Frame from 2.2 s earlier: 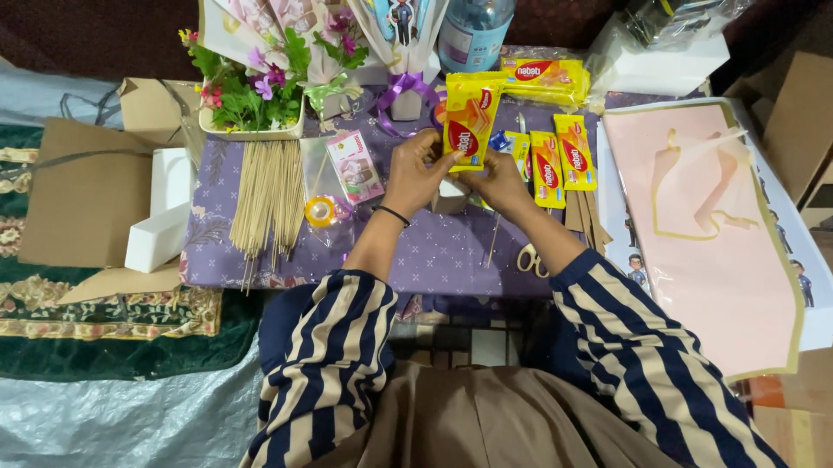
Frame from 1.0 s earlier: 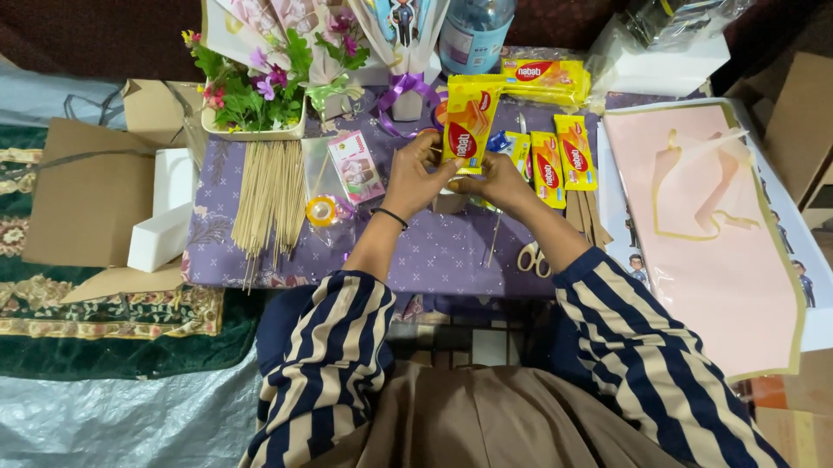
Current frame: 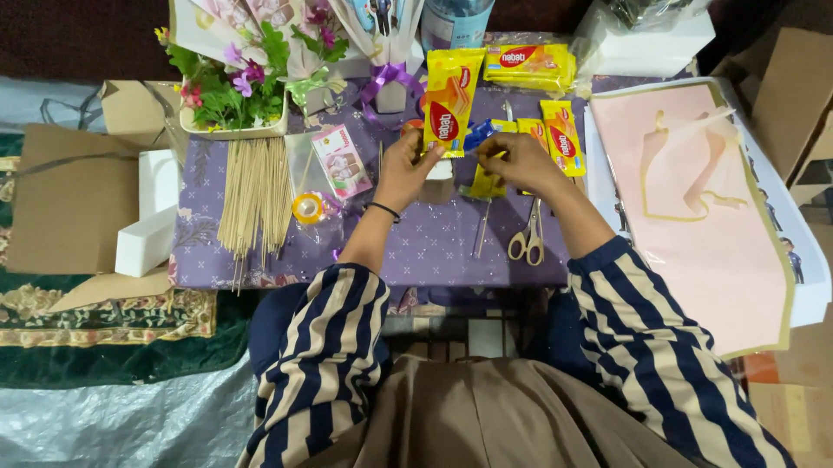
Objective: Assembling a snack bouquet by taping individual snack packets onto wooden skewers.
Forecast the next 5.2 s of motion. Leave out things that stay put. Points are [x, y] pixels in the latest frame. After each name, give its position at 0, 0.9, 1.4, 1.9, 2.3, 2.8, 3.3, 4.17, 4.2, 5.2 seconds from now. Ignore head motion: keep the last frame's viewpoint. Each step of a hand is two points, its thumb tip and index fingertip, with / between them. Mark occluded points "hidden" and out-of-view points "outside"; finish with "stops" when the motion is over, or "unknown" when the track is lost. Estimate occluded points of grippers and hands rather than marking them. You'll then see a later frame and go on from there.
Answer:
yellow Nabati wafer packet on a skewer: [450, 103] [442, 98] [455, 115] [456, 117] [457, 119] [456, 121] [455, 133] [460, 122] stops
yellow Nabati wafer packet on a skewer: [492, 162] [504, 151] [625, 50] [568, 49] [528, 59] [520, 64] [529, 54] [550, 73] [551, 70] [522, 65]
left hand: [441, 149]/[437, 141] [439, 146]/[435, 132] [447, 160]/[444, 151] [450, 160]/[440, 162] [446, 165]/[442, 153] [446, 167]/[443, 152] [459, 179]/[446, 154] [449, 166]/[450, 155] [448, 166]/[450, 156] [444, 175]/[443, 158]
right hand: [483, 163]/[480, 152] [506, 188]/[504, 187] [531, 128]/[537, 129] [499, 113]/[510, 114] [480, 129]/[486, 129] [477, 134]/[483, 135] [469, 146]/[476, 126] [516, 119]/[518, 99] [516, 115]/[518, 97] [497, 111]/[502, 97]

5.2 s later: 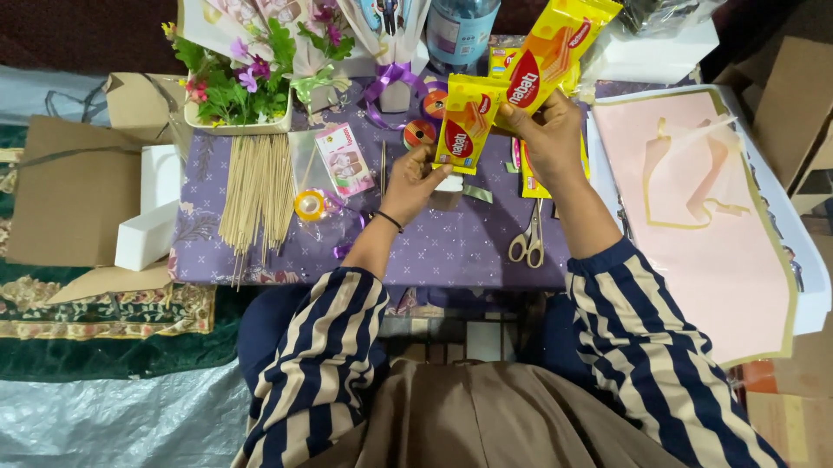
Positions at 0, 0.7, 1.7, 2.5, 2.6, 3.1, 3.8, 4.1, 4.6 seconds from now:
yellow Nabati wafer packet on a skewer: [551, 55] [542, 71] [521, 82] [530, 86] [530, 91] [523, 93] [512, 100] [500, 111] [502, 111]
left hand: [449, 173]/[448, 156] [462, 199]/[452, 162] [453, 159]/[451, 143] [467, 200]/[454, 155] [465, 198]/[454, 157] [471, 196]/[454, 152] [446, 168]/[446, 151] [456, 165]/[453, 150] [451, 158]/[450, 150]
right hand: [505, 109]/[511, 95] [490, 125]/[500, 107] [491, 155]/[491, 125] [474, 154]/[483, 131] [474, 155]/[483, 132] [474, 157]/[479, 135] [467, 163]/[472, 144] [467, 171]/[467, 156] [471, 168]/[472, 155]

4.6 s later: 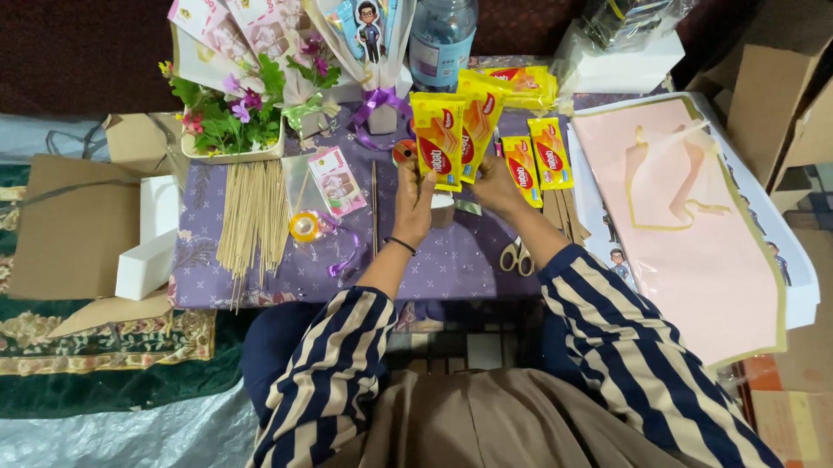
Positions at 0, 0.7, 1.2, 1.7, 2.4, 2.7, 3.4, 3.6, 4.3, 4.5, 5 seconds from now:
yellow Nabati wafer packet on a skewer: [439, 140] [439, 142] [440, 135] [448, 140] [436, 143] [441, 132] [432, 128] [442, 119] [460, 112] [458, 114] [466, 133]
yellow Nabati wafer packet on a skewer: [479, 127] [482, 141] [476, 127] [482, 135] [476, 137] [473, 130] [470, 130] [476, 125] [492, 114] [490, 116] [491, 139]
cardboard-wrapped foam block: [441, 211] [441, 211] [441, 211] [441, 211] [441, 211] [441, 211] [441, 211] [431, 204] [445, 208] [447, 213] [456, 226]
left hand: [431, 173]/[431, 166] [431, 180]/[429, 174] [432, 177]/[432, 173] [440, 174]/[432, 163] [433, 175]/[429, 166] [443, 175]/[424, 153] [427, 167]/[423, 153] [444, 188]/[427, 159] [464, 206]/[443, 179] [465, 208]/[445, 180] [475, 216]/[457, 196]
right hand: [453, 182]/[453, 170] [453, 191]/[453, 179] [451, 191]/[455, 173] [456, 186]/[457, 174] [455, 187]/[453, 176] [483, 164]/[476, 151] [455, 175]/[457, 161] [460, 164]/[461, 153] [489, 123]/[472, 136] [476, 144]/[472, 142] [466, 159]/[479, 156]

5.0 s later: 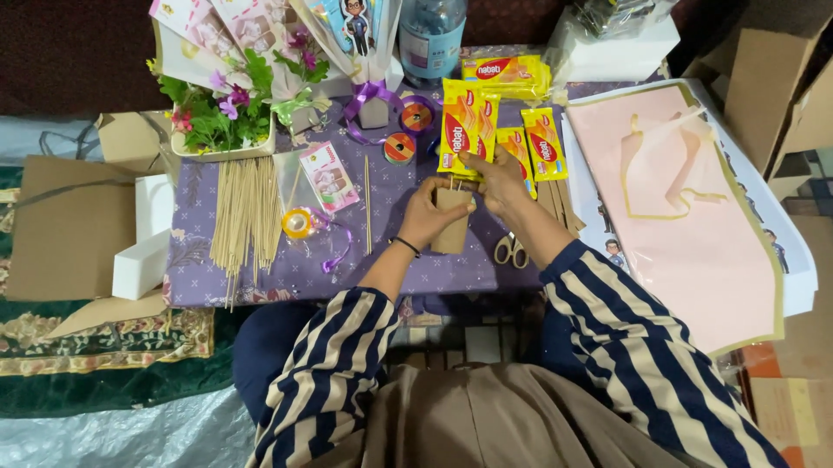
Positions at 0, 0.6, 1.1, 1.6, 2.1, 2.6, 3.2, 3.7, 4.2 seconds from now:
yellow Nabati wafer packet on a skewer: [459, 127] [452, 137] [449, 126] [452, 139] [453, 140] [443, 136] [446, 148] [470, 164] [448, 140]
yellow Nabati wafer packet on a skewer: [485, 133] [478, 139] [476, 136] [477, 139] [477, 141] [470, 140] [472, 143] [506, 131] [489, 142]
cardboard-wrapped foam block: [450, 221] [452, 227] [444, 219] [450, 223] [452, 226] [450, 224] [446, 232] [457, 254] [445, 229]
left hand: [471, 211]/[452, 191] [469, 214]/[451, 200] [461, 203]/[449, 188] [467, 209]/[451, 201] [468, 212]/[451, 202] [466, 208]/[449, 197] [464, 218]/[447, 208] [473, 239]/[459, 226] [461, 210]/[447, 199]
right hand: [460, 153]/[473, 150] [457, 157]/[469, 157] [484, 148]/[469, 153] [468, 167]/[475, 168] [469, 168]/[475, 168] [458, 182]/[460, 177] [454, 183]/[459, 180] [490, 157]/[491, 163] [455, 187]/[454, 189]

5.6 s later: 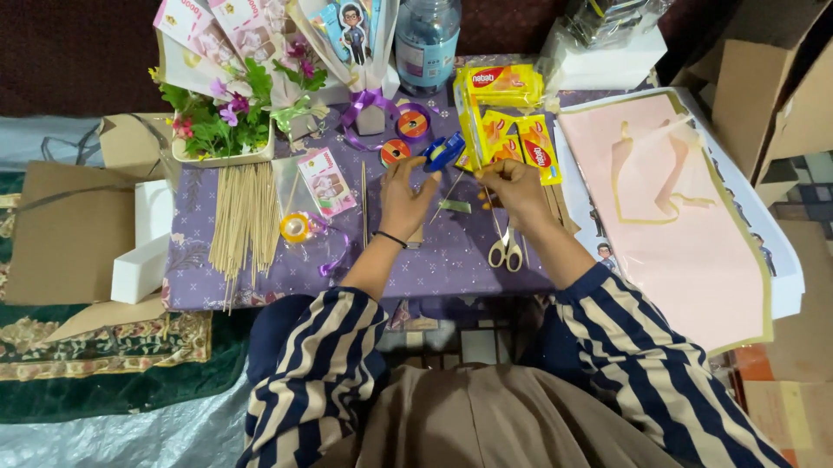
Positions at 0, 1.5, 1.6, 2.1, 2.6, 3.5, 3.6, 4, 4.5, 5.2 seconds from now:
yellow Nabati wafer packet on a skewer: [469, 120] [506, 147] [508, 147] [504, 137] stops
round blue jar lid: hidden outside outside outside outside [488, 59] stops
small light blue snack packet: hidden hidden hidden hidden hidden hidden hidden hidden outside [449, 175]
blue tape dispenser: [444, 153] [450, 153] [451, 154] [455, 143] [456, 137] [459, 137] [459, 136] [456, 137] [452, 141] [444, 142]
left hand: [436, 174]/[425, 159] [433, 180]/[422, 156] [435, 177]/[422, 156] [438, 170]/[430, 141] [437, 164]/[433, 139] [440, 158]/[434, 135] [440, 157]/[434, 134] [437, 157]/[433, 135] [433, 161]/[427, 137] [456, 180]/[436, 163]
right hand: [477, 175]/[483, 176] [520, 192]/[522, 193] [518, 184]/[528, 189] outside outside outside outside/[459, 11] outside/[467, 15] outside [457, 194]/[465, 181]

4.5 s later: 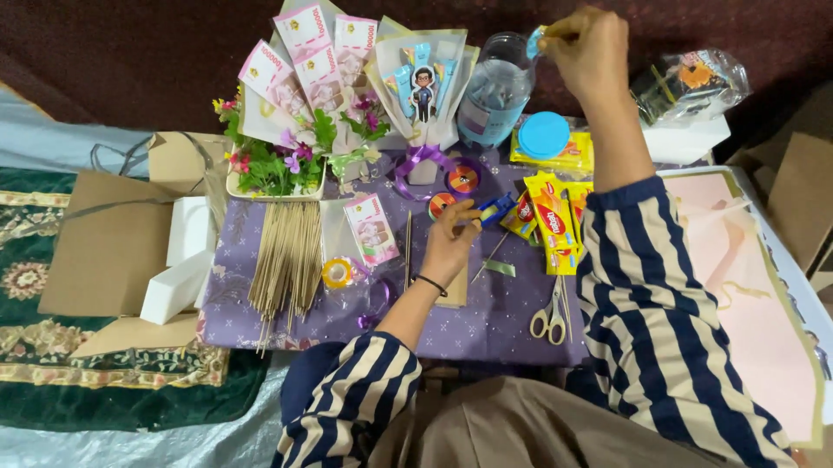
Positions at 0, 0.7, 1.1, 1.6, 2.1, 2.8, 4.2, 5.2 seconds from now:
small light blue snack packet: [535, 43] [487, 240] [494, 241] [489, 252] [497, 260] [493, 258] [474, 240] [500, 247]
wooden skewer: hidden [404, 259] [405, 250] [407, 240] [428, 257] [497, 235] [528, 239] [553, 234]
left hand: [474, 229]/[471, 203] [493, 247]/[474, 226] [435, 233]/[436, 222] [400, 253]/[394, 250] [423, 249]/[424, 241] [479, 259]/[480, 247] [464, 225]/[466, 235] [499, 269]/[492, 246]
right hand: [545, 43]/[551, 27] [494, 262]/[502, 249] [511, 260]/[508, 252] [505, 265]/[501, 262] [497, 248]/[491, 230] [492, 260]/[508, 266] [504, 249]/[505, 247] [522, 227]/[526, 234]

